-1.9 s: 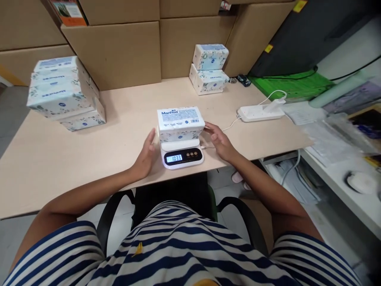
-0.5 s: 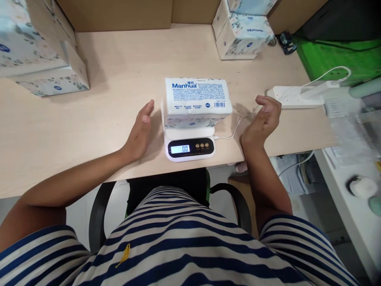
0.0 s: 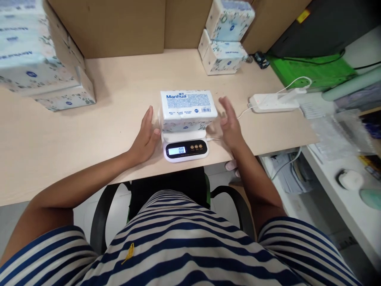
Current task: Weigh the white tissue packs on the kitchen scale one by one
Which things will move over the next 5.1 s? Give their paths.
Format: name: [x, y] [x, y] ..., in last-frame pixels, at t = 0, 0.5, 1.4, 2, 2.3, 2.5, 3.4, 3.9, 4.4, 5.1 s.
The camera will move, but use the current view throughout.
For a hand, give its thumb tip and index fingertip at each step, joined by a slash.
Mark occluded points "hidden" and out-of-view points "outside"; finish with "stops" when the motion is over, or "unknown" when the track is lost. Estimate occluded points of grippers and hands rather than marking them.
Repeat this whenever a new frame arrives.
white floral tissue pack: [188, 110] [181, 104] [123, 80] [98, 64] [97, 63] [98, 64] [90, 63] [91, 55] stops
white floral tissue pack: [225, 57] [225, 57] [225, 57] [225, 57] [225, 57] [225, 57] [225, 57] [225, 57] [212, 66] [211, 80]
right hand: [223, 118]/[220, 94] [193, 130]/[192, 98] [129, 90]/[133, 60] [110, 80]/[110, 54] [112, 79]/[109, 52] [113, 79]/[108, 52] [108, 81]/[104, 49] [194, 37]/[196, 38] [196, 65]/[204, 58] [196, 95]/[197, 58]

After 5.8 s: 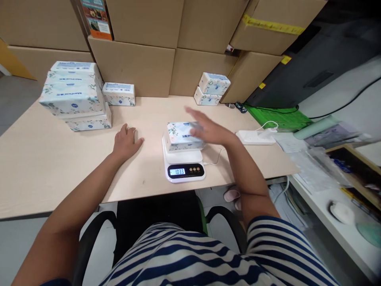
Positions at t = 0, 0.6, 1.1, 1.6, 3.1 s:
white floral tissue pack: [184, 136] [184, 136] [184, 136] [184, 136] [120, 90]
left hand: [142, 139]/[134, 130] [142, 139]/[136, 129] [142, 139]/[136, 129] [140, 141]/[134, 133] [147, 147]/[139, 139]
right hand: [183, 133]/[183, 107] [217, 116]/[213, 111] [219, 116]/[217, 113] [209, 122]/[204, 111] [123, 96]/[130, 82]

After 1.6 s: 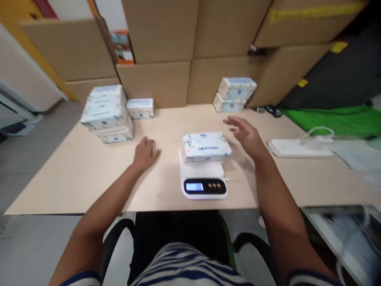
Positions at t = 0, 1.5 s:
white floral tissue pack: [206, 147] [139, 102]
left hand: [157, 149]/[152, 141] [163, 154]/[156, 146]
right hand: [229, 130]/[223, 116] [143, 106]/[149, 93]

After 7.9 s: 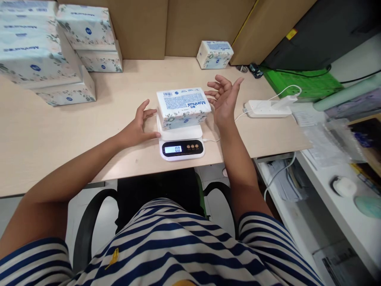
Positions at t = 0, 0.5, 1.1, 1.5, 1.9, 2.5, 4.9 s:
white floral tissue pack: [183, 108] [183, 108] [168, 112] [125, 81] [111, 87] [103, 81] [97, 67]
left hand: [160, 138]/[148, 100] [160, 135]/[149, 101] [156, 133]/[155, 100] [114, 98]/[120, 98] [119, 104]/[123, 101] [116, 101]/[123, 101] [149, 60]/[147, 65]
right hand: [237, 74]/[209, 77] [245, 74]/[211, 79] [173, 127]/[172, 100] [130, 93]/[129, 68] [120, 98]/[113, 78] [113, 95]/[105, 73] unknown

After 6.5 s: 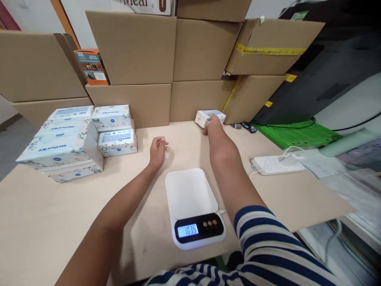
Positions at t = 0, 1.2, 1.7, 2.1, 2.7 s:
white floral tissue pack: [210, 119] [194, 191] [207, 197] stops
left hand: [163, 139]/[163, 140] [158, 167]/[168, 159] [163, 179]/[169, 157] [171, 179]/[170, 157] [164, 177]/[163, 152]
right hand: [207, 113]/[204, 115] [200, 163]/[199, 146] [228, 150]/[199, 139] [214, 150]/[198, 138] [220, 149]/[204, 136]

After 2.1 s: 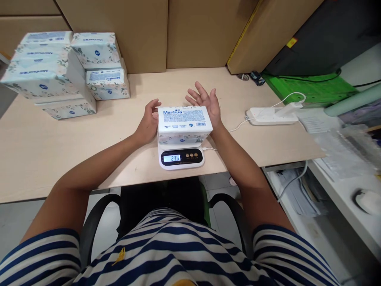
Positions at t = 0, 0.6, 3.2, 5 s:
white floral tissue pack: [184, 124] [184, 124] [108, 67] [96, 75]
left hand: [154, 115]/[158, 101] [147, 113]/[149, 95] [154, 112]/[155, 110] [153, 114]/[157, 116]
right hand: [199, 85]/[188, 79] [206, 85]/[196, 77] [105, 84]/[82, 41] [96, 92]/[68, 56]

